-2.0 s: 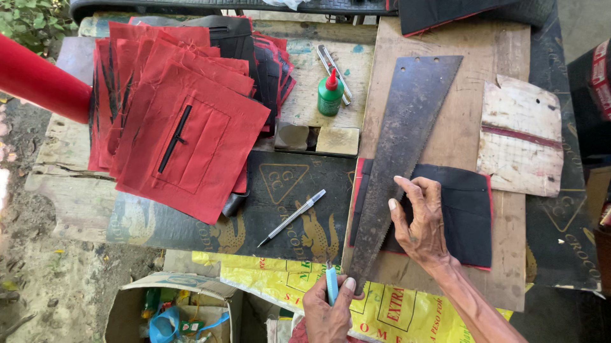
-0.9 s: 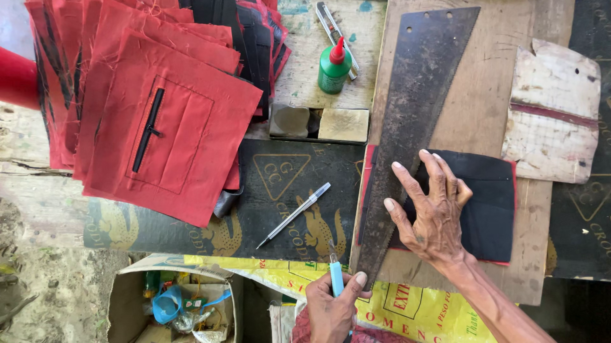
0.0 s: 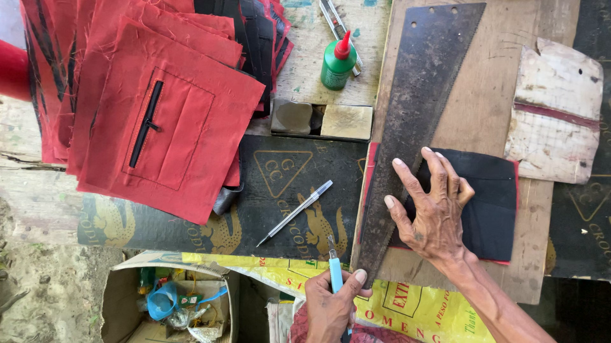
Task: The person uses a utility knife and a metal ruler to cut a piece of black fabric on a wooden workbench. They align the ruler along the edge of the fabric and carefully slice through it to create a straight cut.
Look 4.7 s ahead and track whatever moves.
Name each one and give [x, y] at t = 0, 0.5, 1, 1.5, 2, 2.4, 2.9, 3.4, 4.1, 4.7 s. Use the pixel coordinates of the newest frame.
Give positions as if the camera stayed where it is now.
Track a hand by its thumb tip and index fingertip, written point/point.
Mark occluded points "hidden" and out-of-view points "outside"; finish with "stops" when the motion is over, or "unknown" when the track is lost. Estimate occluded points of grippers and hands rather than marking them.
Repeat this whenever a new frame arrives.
left hand: [360, 272]/[359, 284] [364, 276]/[358, 283] [359, 273]/[357, 284] [362, 272]/[358, 284] [361, 270]/[358, 283] [360, 271]/[358, 284] [362, 271]/[358, 284] [362, 272]/[359, 284] [361, 271]/[358, 284] [332, 246]/[345, 252]
right hand: [389, 199]/[397, 161] [388, 201]/[398, 163] [389, 202]/[398, 164] [391, 200]/[400, 164] [391, 199]/[399, 163] [391, 200]/[399, 162] [383, 213]/[394, 162] [376, 232]/[394, 162] stops

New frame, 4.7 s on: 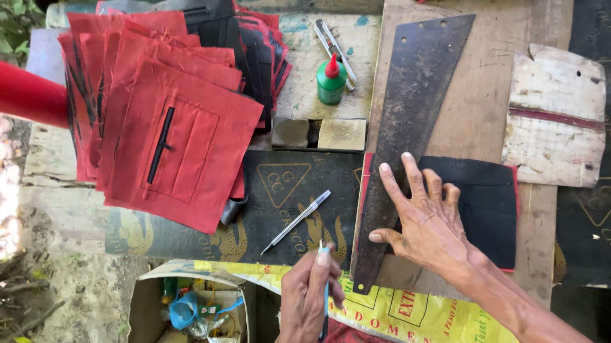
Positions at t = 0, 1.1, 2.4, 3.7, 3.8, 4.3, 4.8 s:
light blue utility knife: [325, 276] [368, 178] [370, 177] [356, 274] [355, 275] [355, 245] [369, 175]
left hand: [325, 255]/[339, 261] [372, 178]/[373, 173] [372, 177]/[371, 176] [356, 283]/[359, 272] [353, 286]/[356, 272] [354, 250]/[358, 237] [372, 173]/[375, 178]

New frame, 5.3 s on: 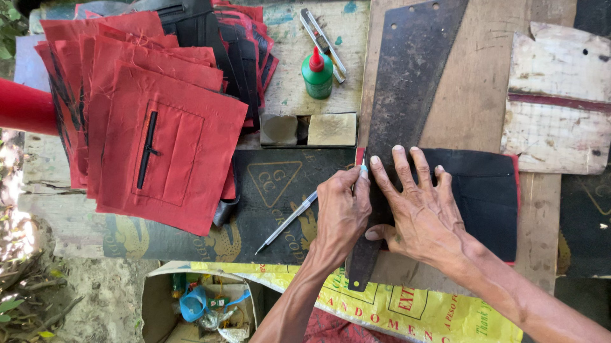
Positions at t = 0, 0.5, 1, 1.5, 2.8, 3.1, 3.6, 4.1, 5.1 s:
light blue utility knife: [364, 172] [364, 176] [361, 200] [361, 215] [352, 272] [351, 273] [348, 277] [354, 242] [357, 246]
left hand: [365, 168]/[364, 173] [365, 174]/[365, 179] [362, 201]/[365, 203] [360, 219]/[362, 221] [351, 282]/[353, 270] [350, 283]/[353, 269] [347, 282]/[348, 270] [353, 247]/[355, 233] [357, 254]/[359, 251]

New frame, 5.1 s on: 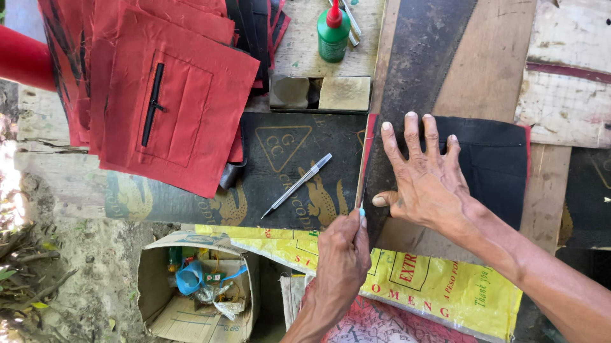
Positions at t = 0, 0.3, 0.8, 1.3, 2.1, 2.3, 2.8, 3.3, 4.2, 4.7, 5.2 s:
tapered metal saw blade: [409, 89] [412, 85] [412, 86] [393, 75] [428, 85] [424, 86] [428, 87] [429, 85] [428, 83] [425, 74] [400, 72]
light blue utility knife: [362, 215] [357, 236] [347, 254] [300, 223] [354, 243] [353, 243] [351, 245] [340, 242] [339, 241] [296, 238] [222, 218]
black fabric panel with red lining: [447, 172] [449, 171] [448, 170] [443, 178] [434, 155] [434, 156] [436, 158] [433, 154] [438, 153] [437, 152] [432, 156]
left hand: [362, 224]/[364, 221] [356, 246]/[359, 235] [363, 251]/[348, 241] [319, 218]/[319, 215] [375, 239]/[368, 233] [372, 238]/[366, 238] [372, 238]/[362, 241] [370, 234]/[355, 241] [366, 235]/[353, 241] [337, 232]/[331, 216] [266, 203]/[263, 177]
right hand: [375, 203]/[385, 124] [374, 203]/[388, 124] [379, 198]/[391, 122] [461, 179]/[485, 115] [465, 172]/[482, 150] [463, 173]/[492, 149] [454, 155]/[468, 126] [412, 127]/[420, 97] [414, 127]/[416, 96] [478, 108]/[487, 82] [415, 181]/[418, 162]

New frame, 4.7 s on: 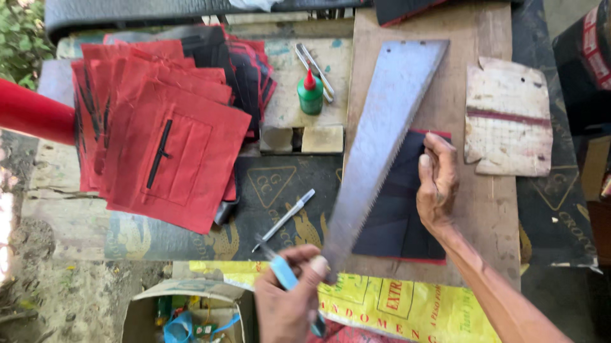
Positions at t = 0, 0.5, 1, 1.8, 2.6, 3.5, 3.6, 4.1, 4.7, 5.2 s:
tapered metal saw blade: [379, 136] [352, 137] [354, 137] [389, 152] [384, 147] [384, 144] [384, 144] [379, 140] stops
light blue utility knife: [284, 274] [222, 250] [234, 253] [332, 293] [329, 290] [327, 285] [329, 286] stops
left hand: [320, 266]/[315, 254] [258, 237]/[255, 217] [268, 243]/[268, 226] [355, 285]/[355, 287] [354, 283]/[356, 292] [352, 280]/[354, 290] [351, 278]/[354, 291] [354, 280]/[355, 292] [350, 279]/[352, 293] [348, 279]/[349, 295]
right hand: [425, 159]/[429, 139] [383, 219]/[383, 203] [368, 258]/[365, 233] [380, 168]/[387, 146] [373, 173]/[379, 145] [370, 171]/[378, 142] stops

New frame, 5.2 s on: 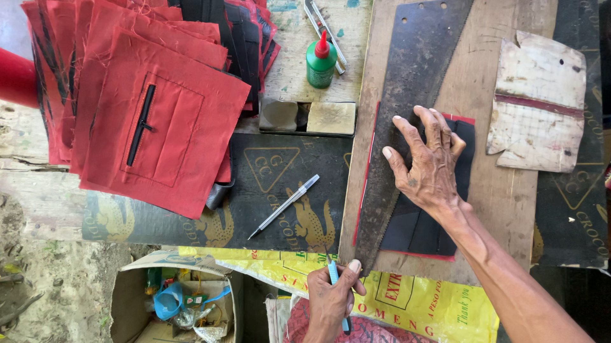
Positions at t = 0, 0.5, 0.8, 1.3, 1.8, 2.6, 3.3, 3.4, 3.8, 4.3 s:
light blue utility knife: [333, 274] [335, 273] [335, 274] [334, 275] [331, 286] [335, 278] [335, 223] [327, 257] [336, 284] [335, 280]
left hand: [353, 264]/[354, 280] [357, 262]/[357, 284] [357, 263]/[357, 281] [355, 266]/[355, 282] [350, 283]/[346, 286] [354, 269]/[354, 281] [342, 228]/[336, 212] [344, 253]/[336, 258] [355, 273]/[353, 284] [355, 270]/[356, 280]
right hand: [387, 154]/[397, 120] [387, 153]/[398, 121] [387, 155]/[397, 120] [373, 209]/[396, 119] [372, 209]/[398, 125] [371, 208]/[394, 125] [375, 209]/[395, 130] stops

